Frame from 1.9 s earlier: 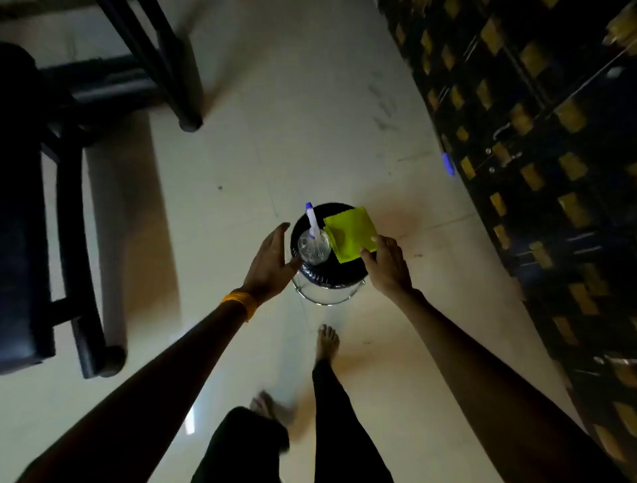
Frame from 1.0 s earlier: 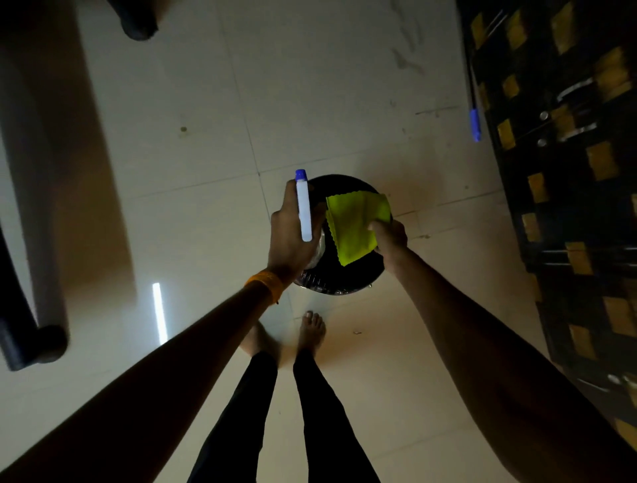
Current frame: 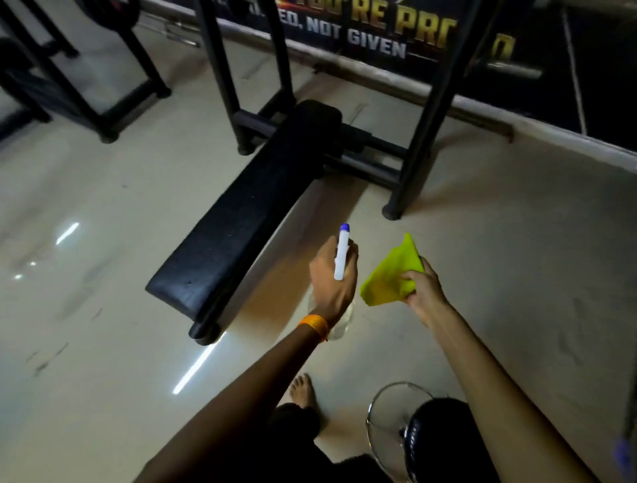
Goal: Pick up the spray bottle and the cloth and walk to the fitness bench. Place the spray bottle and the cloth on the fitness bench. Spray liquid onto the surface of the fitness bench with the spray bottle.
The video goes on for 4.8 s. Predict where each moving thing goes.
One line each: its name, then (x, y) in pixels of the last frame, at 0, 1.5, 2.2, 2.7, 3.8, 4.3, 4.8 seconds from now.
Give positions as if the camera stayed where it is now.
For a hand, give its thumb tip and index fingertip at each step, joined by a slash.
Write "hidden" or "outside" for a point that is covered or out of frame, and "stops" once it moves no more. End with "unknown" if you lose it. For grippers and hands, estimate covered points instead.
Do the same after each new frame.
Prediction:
clear spray bottle with white and blue trigger: (337, 289) (253, 181) (271, 196) (271, 242) (279, 241) (282, 235) (269, 209)
yellow-green cloth: (394, 274) (258, 163) (266, 171) stops
left hand: (349, 246)/(348, 256) (243, 163)/(244, 165) (251, 185)/(254, 186) (243, 236)/(251, 236) (251, 231)/(261, 234) (260, 222)/(265, 227) (253, 193)/(256, 194)
right hand: (400, 279)/(401, 253) (263, 157)/(255, 150) (261, 181)/(252, 178) (247, 221)/(229, 211) (245, 219)/(229, 210) (252, 214)/(237, 201) (260, 181)/(254, 180)

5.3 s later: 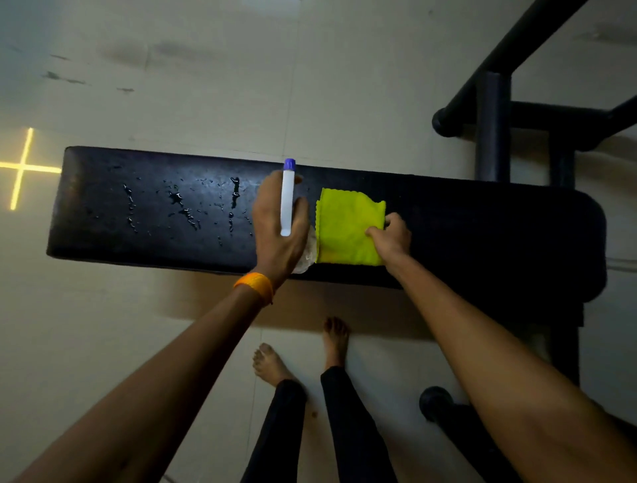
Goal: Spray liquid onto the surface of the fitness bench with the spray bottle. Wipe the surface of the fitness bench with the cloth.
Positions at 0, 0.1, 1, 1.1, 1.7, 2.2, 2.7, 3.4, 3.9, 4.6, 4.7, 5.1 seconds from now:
clear spray bottle with white and blue trigger: (293, 227) (301, 219) (340, 218) stops
yellow-green cloth: (350, 228) (360, 223) (385, 242) (368, 253) (220, 237) (209, 167) (214, 211) (189, 203) (181, 215) (200, 198) (188, 204) (175, 200)
left hand: (298, 195)/(300, 184) (306, 188)/(308, 173) (329, 233)/(308, 203) (302, 245)/(302, 243) (199, 229)/(204, 252) (170, 152)/(173, 138) (106, 190)/(103, 174) (120, 197)/(109, 168) (121, 197)/(111, 168) (122, 198)/(112, 168) (120, 198)/(110, 169) (101, 195)/(87, 167)
right hand: (368, 230)/(378, 227) (382, 226)/(388, 217) (381, 239)/(391, 218) (356, 252)/(365, 233) (248, 246)/(241, 229) (220, 242)/(217, 228) (197, 209)/(204, 184) (159, 190)/(177, 165) (150, 218)/(157, 193) (170, 174)/(182, 150) (159, 192)/(174, 168) (145, 180)/(157, 154)

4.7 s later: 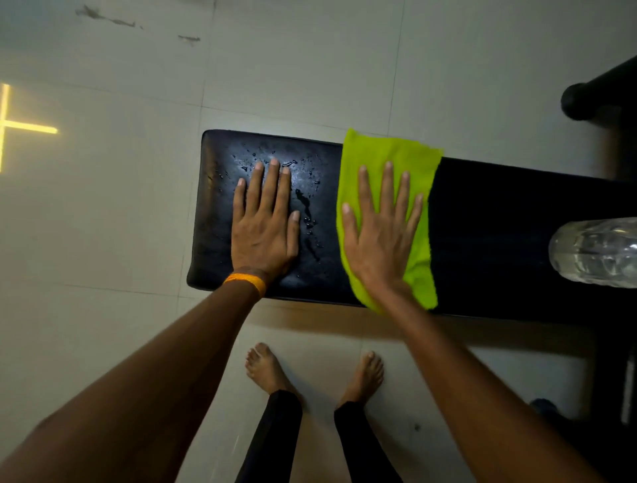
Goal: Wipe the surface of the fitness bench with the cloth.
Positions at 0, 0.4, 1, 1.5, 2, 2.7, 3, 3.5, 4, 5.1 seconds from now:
yellow-green cloth: (388, 221) (365, 214) (338, 232) (345, 228) (302, 215) (250, 212) (262, 226) (300, 217) (297, 216) (378, 231)
left hand: (292, 210)/(279, 167) (269, 206)/(246, 163) (268, 208)/(247, 165) (335, 224)/(322, 178) (338, 222)/(322, 177) (269, 193)/(240, 152) (294, 261)/(279, 216) (337, 223)/(334, 180) (334, 223)/(316, 176) (331, 216)/(320, 179)
right hand: (350, 204)/(370, 169) (328, 185)/(342, 147) (303, 218)/(319, 180) (401, 201)/(417, 168) (397, 203)/(419, 167) (395, 205)/(418, 168) (394, 205)/(417, 169) (383, 220)/(403, 183) (412, 221)/(440, 183) (371, 229)/(371, 195)

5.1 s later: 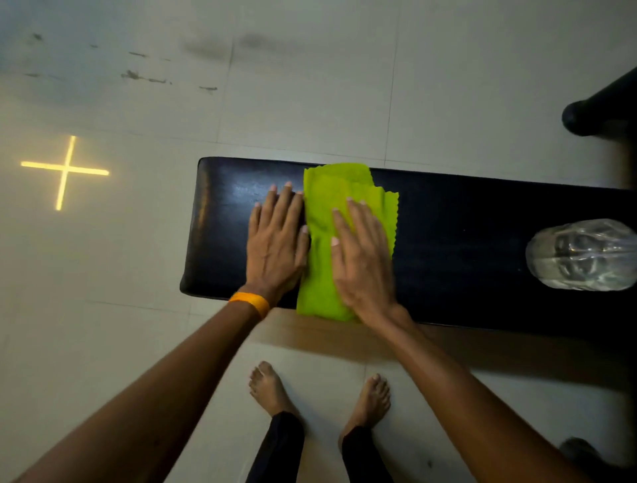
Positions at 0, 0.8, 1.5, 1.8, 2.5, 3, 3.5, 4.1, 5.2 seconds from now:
yellow-green cloth: (346, 239) (421, 244) (467, 247) (470, 247) (466, 272) (444, 246) (415, 238) (322, 243) (461, 250)
left hand: (304, 226)/(296, 194) (291, 221)/(283, 184) (369, 217)/(367, 178) (369, 216)/(367, 177) (371, 217)/(367, 178) (371, 223)/(365, 184) (272, 219)/(257, 187) (258, 219)/(242, 187) (369, 251)/(356, 214)
right hand: (338, 237)/(340, 207) (399, 218)/(423, 186) (465, 200)/(497, 178) (449, 213)/(487, 190) (438, 270)/(457, 241) (423, 226)/(428, 193) (394, 201)/(412, 175) (288, 256)/(286, 224) (453, 236)/(465, 207)

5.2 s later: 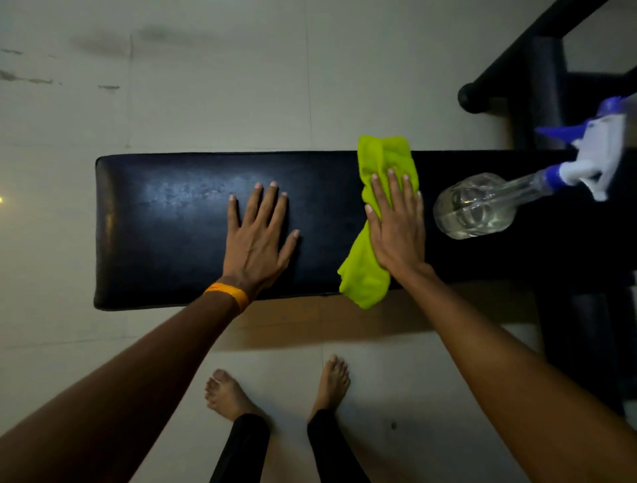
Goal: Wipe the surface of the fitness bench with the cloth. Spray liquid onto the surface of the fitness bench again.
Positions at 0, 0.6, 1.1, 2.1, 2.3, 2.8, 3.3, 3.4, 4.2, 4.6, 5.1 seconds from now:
clear spray bottle with white and blue trigger: (506, 195) (506, 195) (497, 187) (473, 339) (469, 335) (538, 329) (569, 316) (586, 310) (604, 311) (574, 301) (403, 253)
left hand: (295, 231)/(279, 198) (401, 245)/(366, 207) (436, 233)/(401, 199) (415, 243)/(391, 207) (413, 243)/(391, 206) (538, 234)/(524, 194) (556, 224)/(543, 185) (563, 222)/(551, 182) (562, 222)/(551, 183) (511, 228)/(477, 191) (254, 275)/(213, 236)
right hand: (371, 206)/(378, 179) (501, 225)/(505, 242) (550, 126)/(553, 126) (492, 280)/(485, 290) (483, 279)/(484, 286) (574, 274)/(566, 283) (618, 271)/(613, 278) outside/(634, 268) outside (630, 242)/(614, 255) (426, 186)/(417, 185)

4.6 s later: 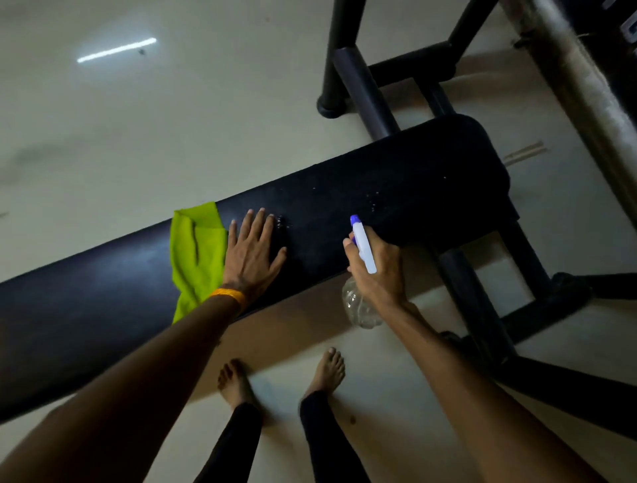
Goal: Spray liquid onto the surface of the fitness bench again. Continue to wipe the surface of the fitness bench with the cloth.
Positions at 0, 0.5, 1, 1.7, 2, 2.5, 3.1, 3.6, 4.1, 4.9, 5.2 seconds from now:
clear spray bottle with white and blue trigger: (363, 284) (160, 313) (42, 297) (69, 295) (69, 295) (69, 295) (69, 295) (69, 295) hidden hidden hidden
yellow-green cloth: (200, 259) (200, 259) (200, 259) (202, 276) (207, 278) (290, 225) (406, 151) (379, 198) (405, 188) (425, 181) (415, 195)
left hand: (284, 247)/(268, 220) (49, 372)/(25, 347) (19, 378)/outside (118, 348)/(119, 352) (192, 317)/(175, 309) (233, 238)/(230, 234) (360, 125)/(353, 123) (339, 197)/(330, 177) stops
right hand: (347, 237)/(351, 246) (93, 282)/(104, 276) outside (179, 258)/(159, 250) (197, 254)/(193, 248) (310, 219)/(306, 213) (448, 171)/(441, 154) (372, 209)/(374, 184) (375, 160)/(385, 141) (404, 159)/(415, 140) (396, 192)/(406, 169)

